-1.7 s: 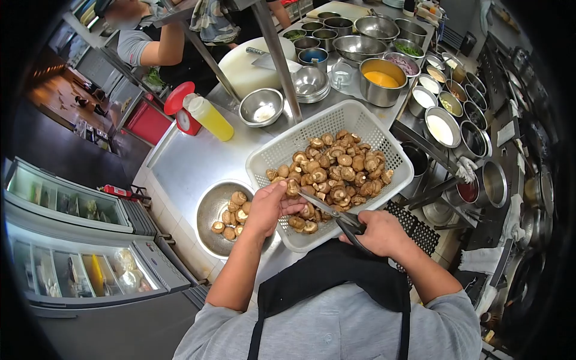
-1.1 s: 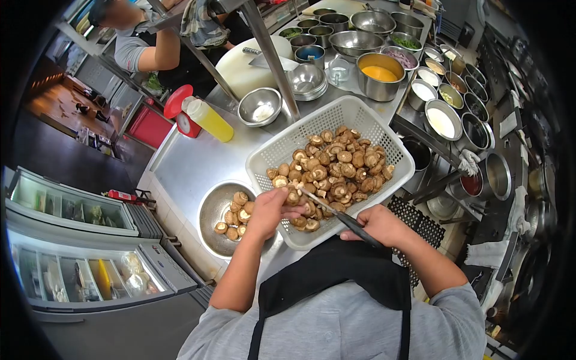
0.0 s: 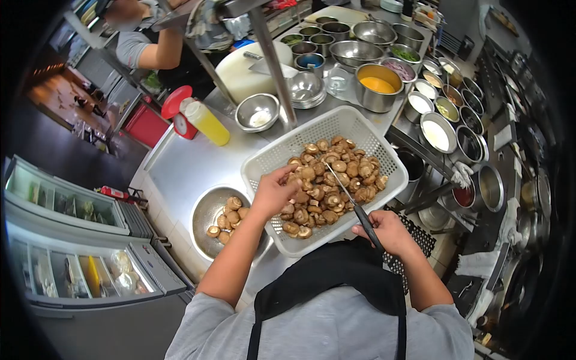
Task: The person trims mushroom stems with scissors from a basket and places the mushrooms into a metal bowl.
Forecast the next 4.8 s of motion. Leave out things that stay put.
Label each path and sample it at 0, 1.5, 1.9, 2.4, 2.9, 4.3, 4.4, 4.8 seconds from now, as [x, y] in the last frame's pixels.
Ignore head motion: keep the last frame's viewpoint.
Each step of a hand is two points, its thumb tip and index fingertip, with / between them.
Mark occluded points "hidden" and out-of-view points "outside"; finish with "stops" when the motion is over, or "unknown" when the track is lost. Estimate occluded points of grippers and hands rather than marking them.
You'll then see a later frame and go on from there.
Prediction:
black-handled kitchen scissors: [355, 204] [359, 208] [346, 213] [346, 206] [329, 211] [328, 222] [327, 224] [328, 230]
brown shiitake mushroom: [295, 179] [226, 204] hidden hidden hidden hidden hidden hidden
brown shiitake mushroom: [274, 189] [274, 189] [274, 182] [275, 173] [292, 190] [287, 203] stops
left hand: [297, 184]/[298, 174] [225, 207]/[221, 198] [275, 182]/[276, 180] [273, 171]/[270, 159] [287, 192]/[294, 180] [275, 188]/[297, 200] [274, 186]/[296, 200] [269, 189]/[288, 203]
right hand: [352, 229]/[369, 235] [358, 233]/[376, 238] [349, 240]/[369, 238] [347, 236]/[365, 233] [336, 236]/[359, 220] [346, 241]/[356, 228] [345, 243]/[354, 230] [345, 250]/[355, 240]

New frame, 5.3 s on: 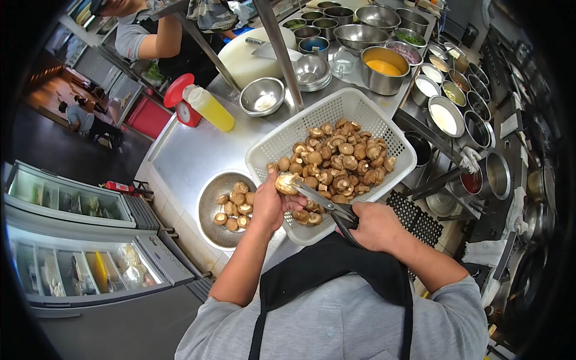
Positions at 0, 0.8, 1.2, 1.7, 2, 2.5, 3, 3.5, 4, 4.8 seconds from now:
black-handled kitchen scissors: [331, 208] [357, 192] [345, 191] [346, 196] [340, 198] [340, 215] [337, 204] [358, 196] [331, 198] [314, 195]
brown shiitake mushroom: [287, 184] [234, 194] hidden hidden hidden hidden hidden hidden hidden hidden
brown shiitake mushroom: hidden hidden hidden [297, 165] [299, 174] [291, 193] hidden hidden hidden hidden
brown shiitake mushroom: hidden hidden hidden hidden hidden hidden hidden [282, 160] [290, 176] [264, 167]
left hand: [272, 168]/[295, 180] [229, 181]/[227, 181] [284, 162]/[285, 163] [299, 174]/[295, 156] [303, 184]/[296, 165] [293, 202]/[292, 187] [278, 170]/[282, 163] [287, 162]/[286, 150] [289, 178]/[296, 168] [260, 172]/[263, 161]
right hand: [341, 229]/[361, 219] [356, 222]/[376, 219] [350, 221]/[371, 217] [353, 222]/[374, 214] [355, 220]/[368, 208] [352, 237]/[371, 228] [344, 231]/[368, 225] [359, 225]/[378, 221] [334, 228]/[358, 220] [321, 223]/[349, 212]

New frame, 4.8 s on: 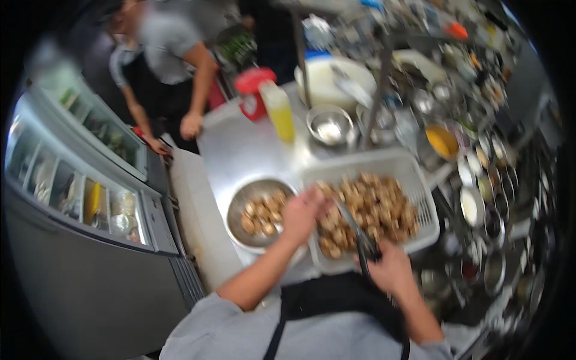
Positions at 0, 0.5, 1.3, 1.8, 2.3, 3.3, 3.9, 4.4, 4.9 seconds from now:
black-handled kitchen scissors: [358, 233] [358, 233] [362, 243] [366, 209] [375, 186] [400, 229] [385, 238] [368, 242] [362, 245]
brown shiitake mushroom: [324, 192] [329, 199] [333, 221] [351, 241] [315, 230] hidden hidden hidden hidden
brown shiitake mushroom: hidden hidden hidden hidden hidden hidden [340, 195] [339, 208] [339, 215]
left hand: [321, 195]/[324, 186] [328, 203]/[331, 192] [331, 221]/[336, 214] [350, 231]/[352, 237] [315, 231]/[320, 220] [337, 200]/[328, 196] [338, 202]/[341, 184] [334, 214]/[340, 198] [337, 220]/[341, 207]
right hand: [357, 258]/[379, 258] [362, 257]/[380, 252] [358, 264]/[378, 275] [359, 243]/[371, 233] [350, 212]/[358, 215] [393, 250]/[397, 259] [384, 263]/[395, 265] [375, 266]/[387, 262] [368, 268]/[380, 264]

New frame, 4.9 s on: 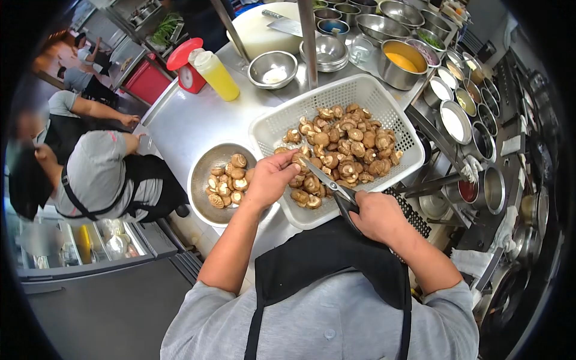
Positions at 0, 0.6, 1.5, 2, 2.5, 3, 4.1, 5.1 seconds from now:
black-handled kitchen scissors: [336, 188] [342, 180] [356, 169] [343, 182] [341, 181] [344, 196] [364, 182] [348, 177]
brown shiitake mushroom: hidden hidden [296, 148] [298, 148] [300, 150] [301, 169] hidden hidden
brown shiitake mushroom: hidden hidden [282, 164] [291, 166] [298, 174] [293, 188] hidden [312, 139]
left hand: [299, 167]/[300, 152] [295, 139]/[292, 137] [285, 143]/[299, 140] [288, 146]/[293, 139] [296, 153]/[291, 148] [296, 169]/[294, 162] [286, 165]/[294, 153] [309, 142]/[309, 135]
right hand: [349, 214]/[363, 206] [350, 211]/[368, 210] [360, 199]/[380, 201] [357, 211]/[370, 206] [351, 209]/[369, 204] [353, 215]/[371, 211] [369, 214]/[378, 214] [351, 208]/[374, 204]

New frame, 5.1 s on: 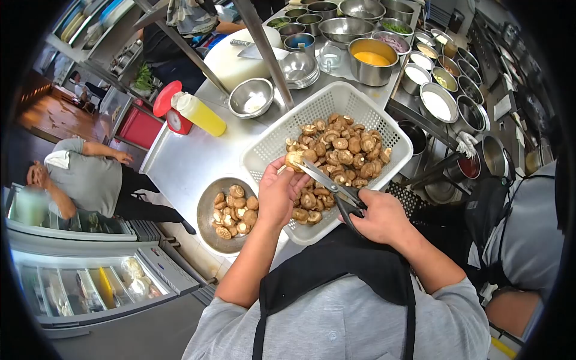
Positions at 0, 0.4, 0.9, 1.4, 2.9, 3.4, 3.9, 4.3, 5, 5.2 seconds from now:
black-handled kitchen scissors: [336, 188] [333, 202] [339, 202] [361, 195] [349, 194] [344, 189] [336, 197] [356, 192] [358, 184] [345, 185]
brown shiitake mushroom: [294, 161] [298, 179] [303, 182] hidden hidden hidden hidden hidden hidden hidden
brown shiitake mushroom: hidden hidden hidden hidden [298, 159] [302, 159] [302, 174] [288, 161] hidden hidden
brown shiitake mushroom: hidden hidden hidden hidden [280, 168] [290, 179] [293, 190] [281, 175] [299, 149] [297, 152]
left hand: [291, 164]/[291, 157] [293, 184]/[293, 178] [293, 186]/[300, 180] [281, 152]/[276, 154] [283, 155]/[297, 151] [289, 156]/[304, 158] [294, 164]/[304, 175] [282, 154]/[294, 159] [299, 158]/[296, 142] [298, 163]/[298, 146]
right hand: [343, 217]/[367, 208] [351, 225]/[364, 217] [356, 224]/[370, 217] [361, 217]/[370, 215] [359, 216]/[368, 212] [352, 216]/[374, 210] [352, 219]/[364, 214] [365, 215]/[382, 213] [367, 211]/[385, 212] [357, 212]/[377, 205]

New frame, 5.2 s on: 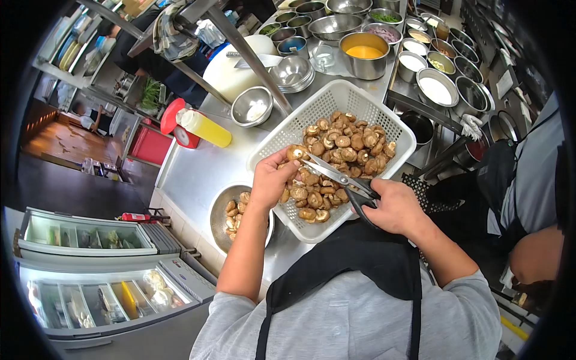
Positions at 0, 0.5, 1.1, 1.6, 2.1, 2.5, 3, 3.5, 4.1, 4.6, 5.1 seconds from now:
black-handled kitchen scissors: [346, 181] [340, 191] [374, 180] [356, 183] [342, 186] [330, 190] [330, 193] [335, 195] [349, 180] [348, 181] [344, 184]
brown shiitake mushroom: [296, 154] [299, 171] [233, 195] hidden hidden hidden hidden hidden hidden hidden hidden
brown shiitake mushroom: hidden hidden hidden hidden [290, 159] [288, 166] [293, 172] [299, 178] [271, 175] hidden hidden
left hand: [297, 164]/[298, 148] [297, 178]/[306, 165] [235, 193]/[231, 185] [300, 156]/[295, 155] [281, 161]/[291, 154] [285, 172]/[287, 161] [292, 178]/[289, 165] [291, 181]/[294, 171] [268, 170]/[278, 165] [308, 172]/[295, 169] [288, 166]/[287, 148]
right hand: [360, 207]/[380, 198] [361, 211]/[372, 199] [378, 208]/[397, 207] [367, 209]/[385, 208] [357, 211]/[372, 206] [340, 215]/[364, 204] [348, 218]/[363, 208] [347, 218]/[369, 210] [350, 206]/[369, 215] [352, 208]/[373, 210] [352, 210]/[375, 203]

